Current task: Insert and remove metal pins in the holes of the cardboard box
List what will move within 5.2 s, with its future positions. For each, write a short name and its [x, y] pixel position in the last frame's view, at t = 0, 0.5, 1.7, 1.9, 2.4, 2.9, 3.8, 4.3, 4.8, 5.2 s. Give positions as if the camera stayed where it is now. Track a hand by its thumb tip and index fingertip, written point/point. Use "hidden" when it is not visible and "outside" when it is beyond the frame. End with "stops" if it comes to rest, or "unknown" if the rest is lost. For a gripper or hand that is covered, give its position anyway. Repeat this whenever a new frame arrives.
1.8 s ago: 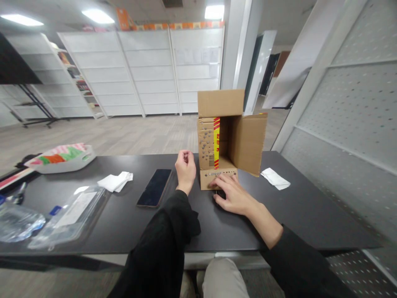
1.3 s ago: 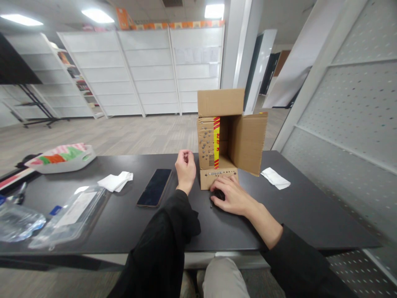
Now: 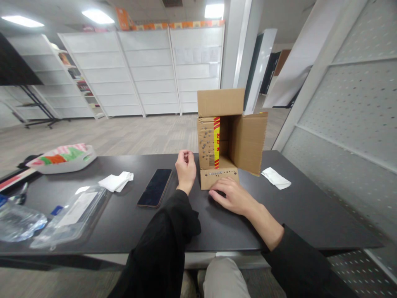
thin metal pin: [210, 194] [225, 173] stops
thin metal pin: hidden [222, 198] [222, 198] [222, 198] [222, 198] [222, 198] [218, 199] [215, 199] [211, 205] [211, 206]
right hand: [211, 193]/[212, 197] [230, 167]/[227, 174] [227, 171]/[225, 173] [227, 174]/[226, 175] [226, 175]/[223, 175] [228, 175]/[223, 174] [225, 191]/[216, 189] [222, 199]/[215, 200] [219, 202]/[214, 203] [217, 202]/[215, 204]

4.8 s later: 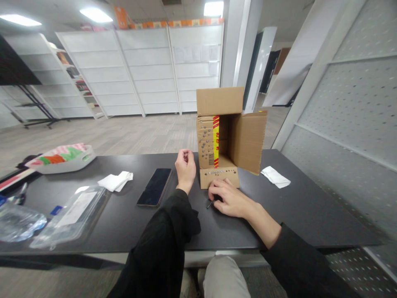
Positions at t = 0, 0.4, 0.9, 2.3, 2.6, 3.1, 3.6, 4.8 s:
thin metal pin: [210, 204] [211, 205] [213, 183] [230, 169] [228, 169] [226, 170] [227, 171] hidden
right hand: [219, 201]/[214, 202] [217, 201]/[214, 203] [217, 185]/[216, 186] [233, 168]/[232, 165] [231, 168]/[228, 168] [228, 172]/[223, 170] [230, 172]/[228, 174] [227, 173]/[222, 172]

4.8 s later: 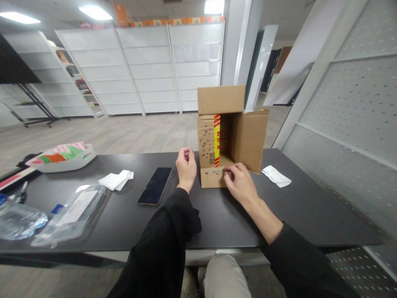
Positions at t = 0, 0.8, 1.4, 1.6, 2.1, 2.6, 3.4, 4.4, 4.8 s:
right hand: [227, 172]/[223, 171] [216, 176]/[214, 175] [213, 177]/[212, 175] [213, 176]/[212, 175] [213, 176]/[211, 175] [210, 172]/[209, 173] [211, 172]/[212, 173] stops

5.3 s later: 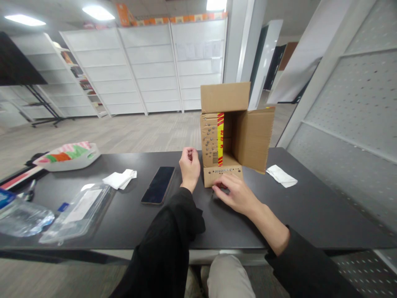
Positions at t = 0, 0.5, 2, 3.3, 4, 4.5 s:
thin metal pin: [213, 191] [214, 199] [213, 201] [214, 196] stops
right hand: [215, 187]/[215, 189] [217, 195]/[216, 196] [216, 203]/[214, 207] [217, 175]/[215, 173] [217, 173]/[216, 173] [221, 177]/[219, 178]

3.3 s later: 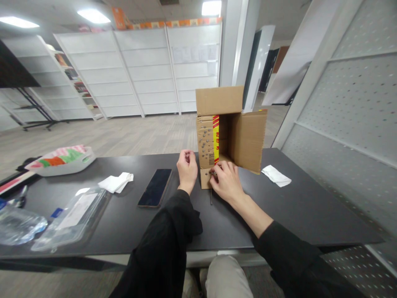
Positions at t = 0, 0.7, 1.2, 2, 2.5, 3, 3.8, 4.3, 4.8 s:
thin metal pin: [210, 173] [210, 173] [212, 177] [212, 199] stops
right hand: [214, 176]/[212, 174] [213, 175]/[213, 174] [217, 178]/[216, 179] [219, 204]/[216, 204] [219, 206]/[216, 206] [217, 192]/[215, 193] [217, 174]/[214, 173] stops

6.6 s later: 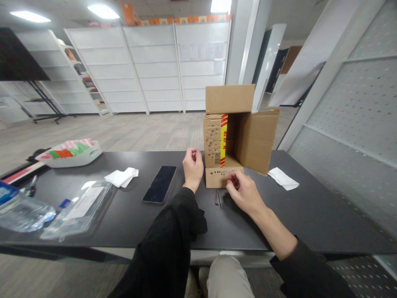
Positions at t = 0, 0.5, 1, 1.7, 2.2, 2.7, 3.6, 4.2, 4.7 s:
left hand: [198, 151]/[200, 154] [199, 151]/[200, 154] [199, 151]/[200, 154] [199, 151]/[199, 153] [195, 163]/[194, 160] [174, 180]/[161, 173] [170, 176]/[153, 170] [171, 184]/[158, 178] [172, 182]/[160, 174]
right hand: [230, 182]/[229, 182] [228, 171]/[224, 168] [224, 174]/[222, 172] stops

